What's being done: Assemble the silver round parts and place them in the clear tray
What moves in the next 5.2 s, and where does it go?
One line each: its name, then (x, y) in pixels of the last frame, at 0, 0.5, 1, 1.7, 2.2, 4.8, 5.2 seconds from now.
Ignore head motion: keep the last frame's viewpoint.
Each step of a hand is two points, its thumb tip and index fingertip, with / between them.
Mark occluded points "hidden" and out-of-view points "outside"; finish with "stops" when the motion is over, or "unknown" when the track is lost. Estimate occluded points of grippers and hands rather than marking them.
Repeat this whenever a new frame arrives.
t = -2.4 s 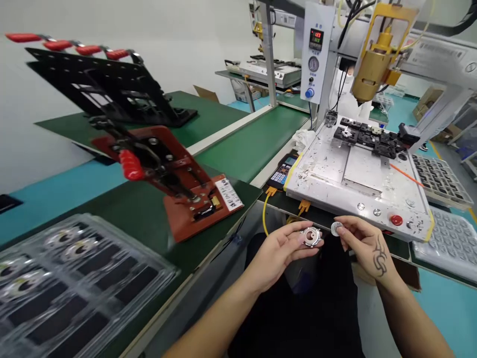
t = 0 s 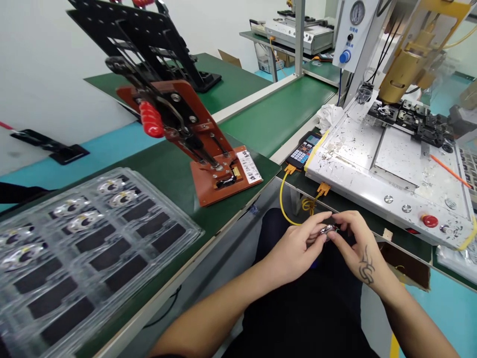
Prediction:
silver ring housing: (329, 229) (326, 221) (317, 222) (301, 226) (271, 185) (214, 185) (214, 185)
silver ring housing: (123, 199) (123, 199) (123, 199) (123, 199) (123, 199) (123, 199) (109, 197)
left hand: (327, 237)/(334, 214) (328, 227)/(327, 221) (323, 227)/(318, 226) (296, 216)/(292, 206) outside/(78, 45) outside (121, 193)/(112, 193)
right hand: (332, 232)/(331, 225) (328, 221)/(327, 218) (320, 225)/(323, 222) (313, 227)/(300, 208) (279, 190)/(274, 170) (242, 194)/(227, 180) (278, 216)/(275, 197)

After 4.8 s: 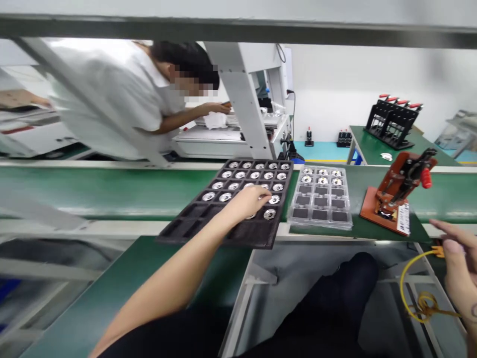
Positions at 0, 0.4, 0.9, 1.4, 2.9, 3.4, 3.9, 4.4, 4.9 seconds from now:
silver ring housing: (337, 182) (336, 179) (391, 198) outside outside hidden hidden hidden hidden
left hand: (280, 194)/(282, 196) (340, 181)/(337, 178) (383, 196)/(381, 196) outside outside outside outside outside outside
right hand: (446, 247)/(438, 229) (454, 288)/(453, 270) outside/(475, 299) outside outside outside unknown

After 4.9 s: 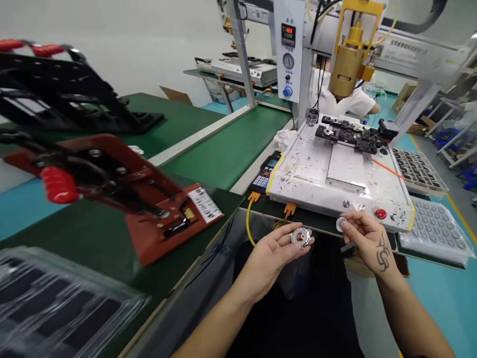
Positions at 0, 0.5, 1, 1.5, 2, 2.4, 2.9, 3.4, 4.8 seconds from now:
silver ring housing: (301, 237) (295, 243) (295, 246) (294, 250) (296, 253) (297, 253) (297, 249) (288, 242) (269, 248)
small silver disc: (341, 225) (322, 239) (318, 245) (308, 246) (300, 253) (299, 254) hidden hidden hidden
left hand: (304, 243)/(302, 225) (291, 242)/(299, 230) (291, 245)/(299, 232) (293, 249)/(301, 234) (296, 251)/(304, 234) (298, 253)/(306, 236) (297, 257)/(299, 231) (289, 246)/(291, 244) (257, 244)/(256, 237)
right hand: (341, 221)/(340, 218) (323, 234)/(326, 239) (320, 238)/(325, 247) (312, 239)/(317, 249) (303, 246)/(310, 254) (304, 247)/(310, 255) (302, 251)/(303, 245) (291, 241)/(294, 239) (281, 253)/(265, 236)

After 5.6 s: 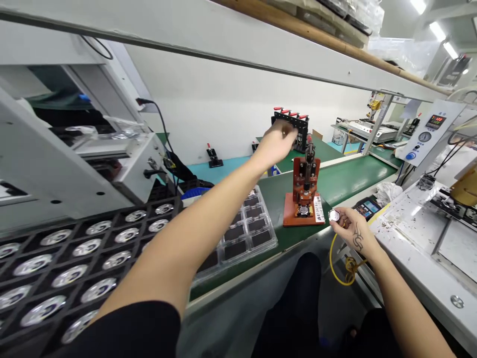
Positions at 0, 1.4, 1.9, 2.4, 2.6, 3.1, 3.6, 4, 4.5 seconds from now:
silver ring housing: (303, 210) (156, 212) outside hidden hidden hidden hidden hidden hidden
silver ring housing: (335, 216) (304, 213) (304, 213) (304, 213) (304, 213) hidden hidden hidden hidden

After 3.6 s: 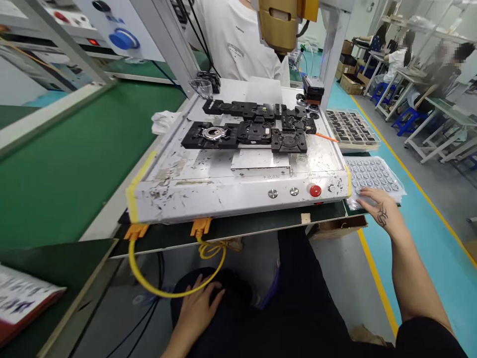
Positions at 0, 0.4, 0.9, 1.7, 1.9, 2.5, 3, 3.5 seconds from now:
plastic sheet of silver discs: hidden hidden hidden hidden hidden (365, 192) (362, 198) (365, 180)
right hand: (359, 200)/(358, 195) (358, 197)/(357, 195) (358, 201)/(356, 201) (359, 203)/(356, 202) (359, 202)/(357, 204) (374, 182)/(373, 184) (367, 196)/(360, 196) (372, 185)/(370, 179)

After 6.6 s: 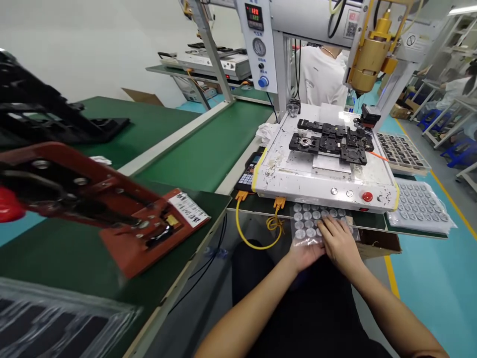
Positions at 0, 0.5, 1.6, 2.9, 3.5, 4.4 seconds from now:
silver ring housing: (306, 142) (306, 142) hidden (304, 143) (303, 120) (273, 171)
silver ring housing: hidden outside outside (364, 152) (315, 133) (301, 136)
plastic sheet of silver discs: (319, 224) (332, 221) (317, 216) stops
right hand: (326, 237)/(316, 224) (311, 242)/(314, 220) unknown

